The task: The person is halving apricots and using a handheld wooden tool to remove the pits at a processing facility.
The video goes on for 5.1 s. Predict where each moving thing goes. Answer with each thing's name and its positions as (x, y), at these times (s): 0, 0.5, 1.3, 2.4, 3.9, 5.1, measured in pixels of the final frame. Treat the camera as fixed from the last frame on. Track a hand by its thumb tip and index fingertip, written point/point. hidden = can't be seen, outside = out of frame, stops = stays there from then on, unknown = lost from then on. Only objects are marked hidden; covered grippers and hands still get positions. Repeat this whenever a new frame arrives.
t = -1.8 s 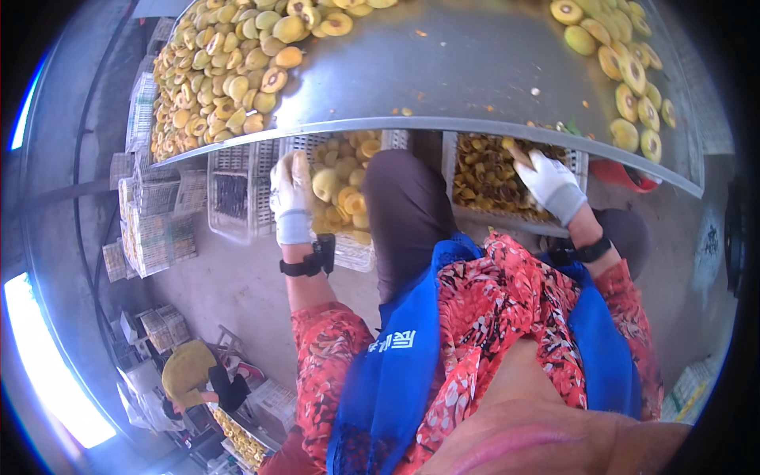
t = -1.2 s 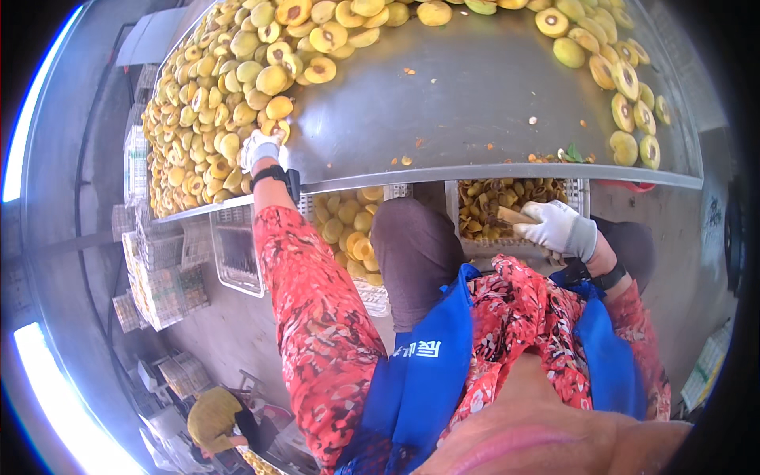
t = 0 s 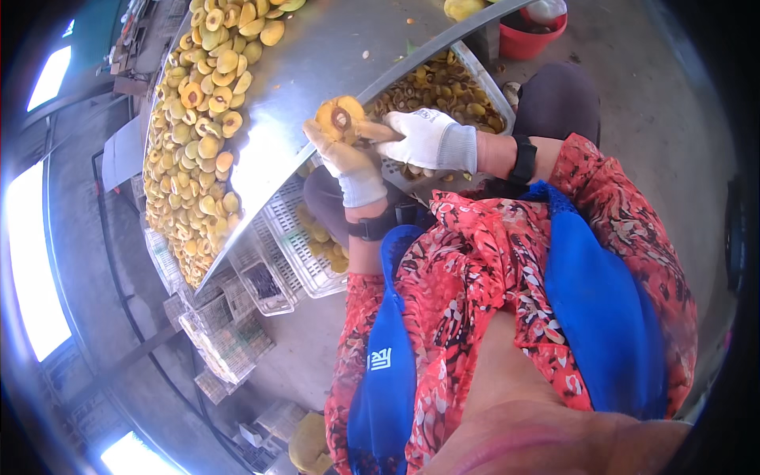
wooden-handled pitting tool: (373, 131) (375, 124) (373, 142) (402, 119) (376, 124) (400, 127)
yellow apricot half: hidden hidden hidden outside (362, 104) hidden
pale yellow apricot half: (463, 8) (463, 8) (463, 8) (463, 8) (463, 8) outside
left hand: (302, 126)/(340, 102) (310, 123)/(333, 111) (307, 121)/(338, 98) outside (328, 106)/(329, 92) (434, 29)/outside
right hand: (383, 151)/(395, 142) (380, 139)/(395, 151) (380, 160)/(402, 175) (419, 124)/(427, 128) (379, 130)/(398, 164) (409, 144)/(426, 137)

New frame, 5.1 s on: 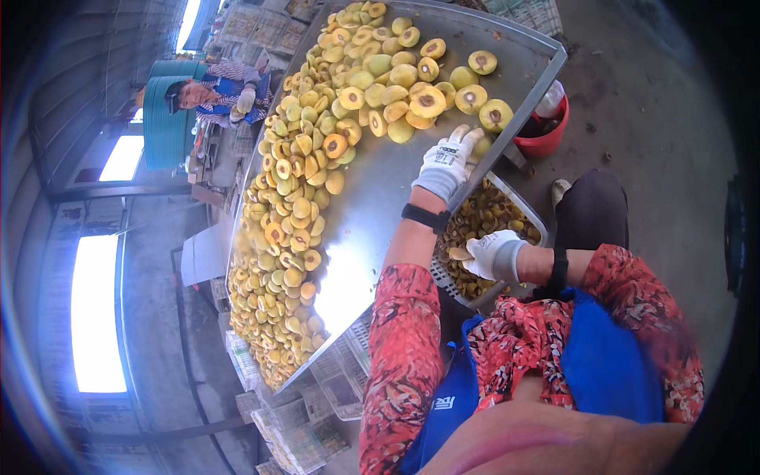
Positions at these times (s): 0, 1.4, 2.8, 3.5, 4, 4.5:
wooden-handled pitting tool: (460, 253) (431, 249) (469, 241) (457, 267) (442, 234) (420, 256)
pale yellow apricot half: (479, 145) (412, 248) (375, 318) hidden hidden hidden
orange apricot half with reddish pit: (395, 110) (395, 110) (395, 110) (403, 116) (383, 200) (399, 259)
greenish-yellow apricot half: (400, 131) (400, 131) (400, 131) (386, 126) (425, 206) (425, 206)
left hand: (470, 164)/(478, 134) (386, 250)/(399, 227) (359, 307)/(350, 309) (413, 132)/(404, 109) (361, 190)/(382, 187) (371, 254)/(389, 236)
right hand: (468, 266)/(481, 256) (437, 263)/(452, 270) (476, 250)/(487, 246) (465, 276)/(474, 268) (449, 245)/(463, 240) (426, 270)/(441, 261)

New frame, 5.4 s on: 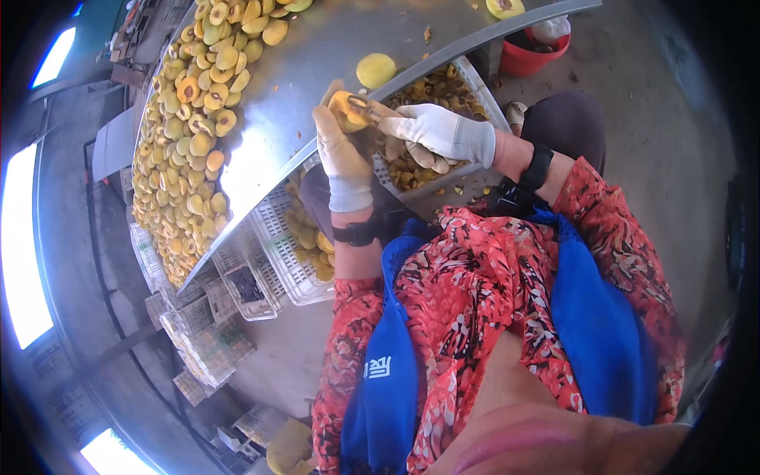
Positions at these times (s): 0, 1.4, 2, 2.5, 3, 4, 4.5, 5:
wooden-handled pitting tool: (380, 113) (385, 106) (394, 126) (388, 136) (394, 140) (388, 165) (403, 124) (399, 99)
orange apricot half with reddish pit: (348, 110) (376, 133) (357, 134) (359, 137) (364, 130) (326, 149) hidden hidden
greenish-yellow apricot half: (376, 70) (376, 70) (376, 70) (376, 70) (376, 70) (376, 70) (376, 70) (350, 76)
left hand: (310, 109)/(338, 87) (353, 125)/(373, 115) (308, 135)/(358, 108) (315, 134)/(362, 112) (351, 129)/(348, 116) (286, 152)/(319, 125) (363, 86)/(329, 66) (319, 64)/(352, 54)
right hand: (383, 124)/(396, 150) (379, 119)/(383, 136) (391, 143)/(406, 140) (391, 153)/(410, 140) (390, 153)/(404, 163) (387, 179)/(400, 176) (400, 130)/(407, 160) (400, 115)/(411, 127)

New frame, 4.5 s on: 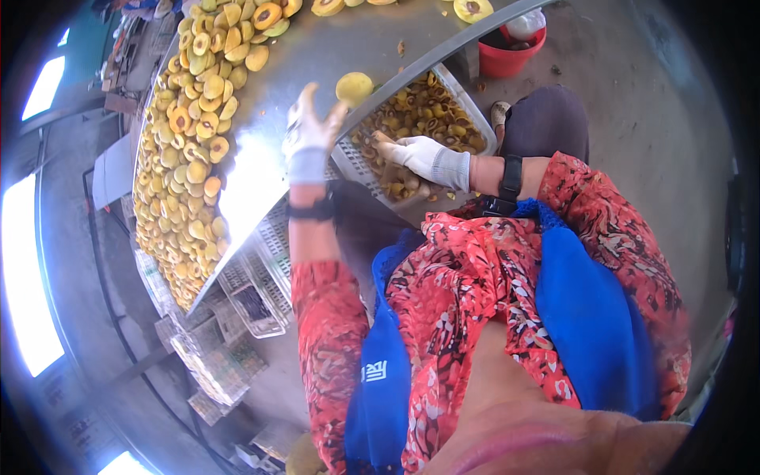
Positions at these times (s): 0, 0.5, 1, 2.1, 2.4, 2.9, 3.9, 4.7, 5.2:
wooden-handled pitting tool: (384, 140) (376, 117) (360, 131) (367, 186) (386, 178) (373, 165) (346, 145) (350, 148) (350, 152)
greenish-yellow apricot half: (354, 88) (327, 100) (332, 127) (297, 156) hidden hidden hidden hidden hidden
golden apricot half: (256, 57) (256, 57) (256, 57) (256, 57) (256, 57) (266, 57) (310, 147) (310, 148) (322, 142)
left hand: (343, 106)/(310, 88) (298, 91)/(329, 76) (298, 121)/(330, 101) (262, 166)/(291, 137) (249, 217)/(240, 220) (275, 65)/(251, 55) (277, 148)/(292, 124) (275, 150)/(291, 128) (300, 143)/(302, 127)
right hand: (380, 146)/(390, 174) (377, 134)/(391, 142) (365, 145)/(378, 146) (369, 190)/(381, 194) (386, 178)/(400, 212) (377, 185)/(387, 210) (349, 159)/(364, 172) (353, 166)/(372, 183) (351, 161)/(363, 184)

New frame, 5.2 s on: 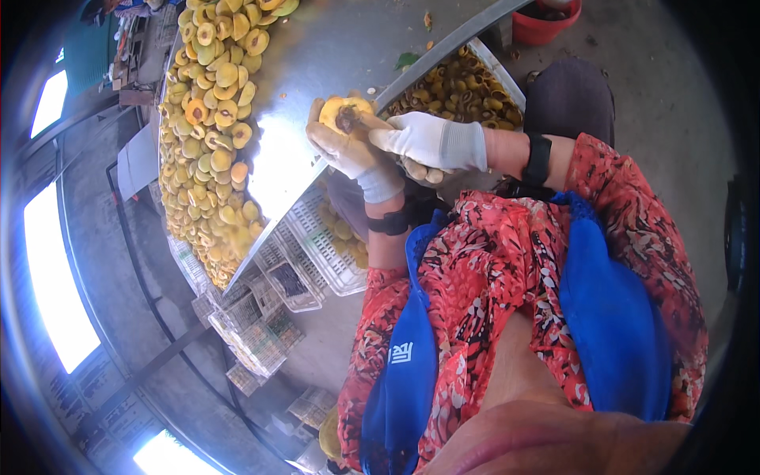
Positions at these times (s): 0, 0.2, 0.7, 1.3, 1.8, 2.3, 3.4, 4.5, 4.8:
wooden-handled pitting tool: (374, 123) (373, 125) (380, 137) (417, 148) (382, 90) (385, 60) (378, 106) (388, 131) (380, 140)
yellow apricot half: outside outside outside outside outside (328, 30) (359, 91) (370, 116) (347, 116)
left hand: (320, 119)/(321, 103) (320, 123)/(318, 106) (337, 123)/(335, 101) (283, 200)/(268, 201) outside (320, 32)/(317, 29) (324, 91)/(335, 81) (348, 98)/(363, 91) (317, 119)/(345, 96)
right hand: (375, 133)/(390, 155) (375, 135)/(395, 163) (381, 138)/(408, 176) (411, 154)/(425, 191) (394, 95)/(393, 129) (384, 78)/(394, 98) (382, 117)/(400, 155) (393, 130)/(428, 165) (391, 142)/(403, 171)

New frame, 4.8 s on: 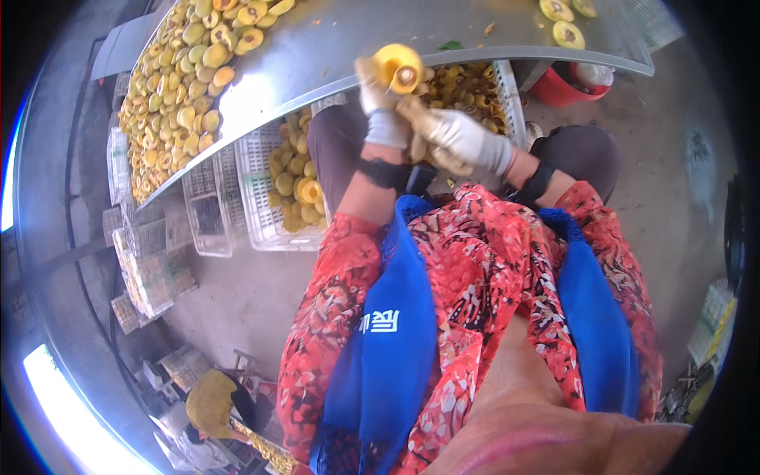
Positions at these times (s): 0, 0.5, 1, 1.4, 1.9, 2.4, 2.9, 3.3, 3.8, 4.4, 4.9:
wooden-handled pitting tool: (410, 108) (463, 74) (492, 51) (486, 40) (439, 52) (435, 66) (430, 78) (421, 87) (415, 83) (418, 81) (417, 91)
yellow apricot half: outside outside outside outside (615, 46) (609, 47) (643, 69) (591, 69) (559, 66) (591, 85) (557, 83)
left hand: (356, 59)/(389, 57) (289, 58)/(278, 51) outside outside (381, 6)/(414, 6) (374, 17)/(402, 21) (392, 41)/(385, 23) (346, 28)/(380, 35) (335, 35)/(392, 40) (351, 33)/(392, 47) (356, 38)/(396, 53)
right hand: (420, 115)/(412, 147) (462, 84)/(443, 119) (492, 57)/(459, 82) (483, 50)/(463, 73) (443, 69)/(450, 83) (438, 83)/(431, 106) (432, 85)/(421, 130) (431, 109)/(443, 118) (422, 102)/(427, 99) (426, 102)/(439, 93) (417, 105)/(426, 122)

